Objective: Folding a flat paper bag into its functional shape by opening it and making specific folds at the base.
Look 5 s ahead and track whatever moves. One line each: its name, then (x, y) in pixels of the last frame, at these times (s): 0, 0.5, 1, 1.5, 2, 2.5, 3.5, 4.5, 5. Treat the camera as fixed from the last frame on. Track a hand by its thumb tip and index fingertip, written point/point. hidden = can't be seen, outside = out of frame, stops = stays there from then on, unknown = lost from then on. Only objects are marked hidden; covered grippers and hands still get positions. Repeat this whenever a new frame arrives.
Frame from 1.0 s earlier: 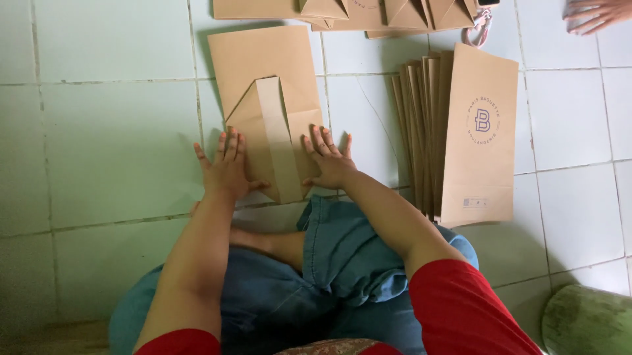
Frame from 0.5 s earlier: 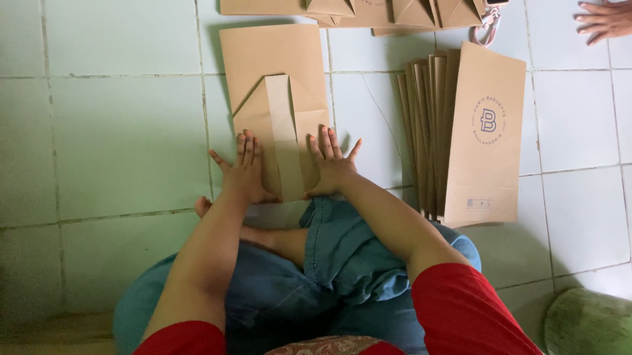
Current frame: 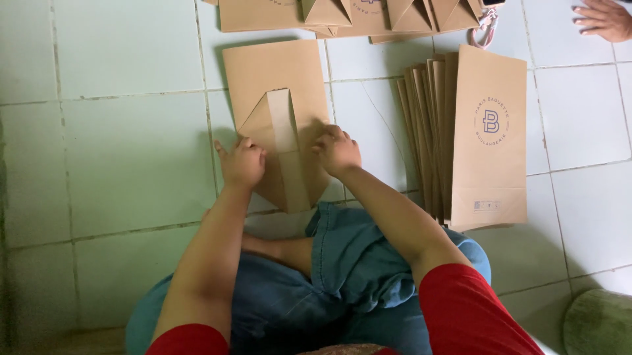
brown paper bag with logo: (279, 120) (279, 124) (283, 128) (289, 129) (289, 128) (286, 131) (285, 133) (279, 116) (285, 112)
left hand: (265, 154)/(260, 157) (255, 150)/(245, 111) (256, 139)/(254, 133) (263, 142)/(256, 128) (277, 161)/(263, 144) (282, 157)/(264, 140) (282, 164)/(250, 137) (282, 152)/(246, 121) (280, 164)/(281, 150)
right hand: (311, 150)/(318, 143) (321, 135)/(324, 108) (326, 132)/(325, 125) (331, 133)/(331, 128) (335, 138)/(329, 136) (328, 147)/(328, 142) (324, 150)/(326, 126) (315, 203)/(297, 179) (321, 193)/(305, 183)

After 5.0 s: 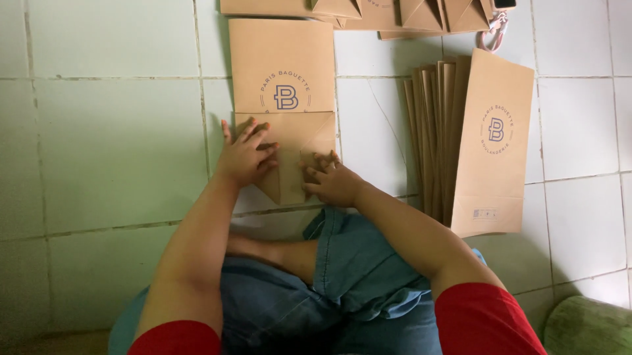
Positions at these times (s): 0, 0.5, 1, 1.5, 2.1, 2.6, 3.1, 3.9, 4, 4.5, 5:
brown paper bag with logo: (284, 109) (286, 108) (285, 100) (283, 93) (287, 92) (284, 92) (283, 95) (284, 93) stops
left hand: (277, 164)/(278, 149) (270, 212)/(283, 161) (264, 179)/(271, 149) (268, 159)/(264, 127) (248, 165)/(208, 129) (288, 157)/(281, 123) (285, 163)/(247, 119) (252, 168)/(213, 109) (274, 149)/(259, 115) (279, 139)/(268, 112) (282, 138)/(235, 111)
right hand: (319, 196)/(303, 185) (318, 183)/(303, 168) (305, 173)/(300, 159) (307, 149)/(314, 136) (308, 158)/(309, 149) (299, 159)/(303, 142) (296, 164)/(322, 120) (330, 161)/(363, 112) (328, 161)/(358, 111) (268, 143)/(285, 112) (304, 136)/(330, 106)

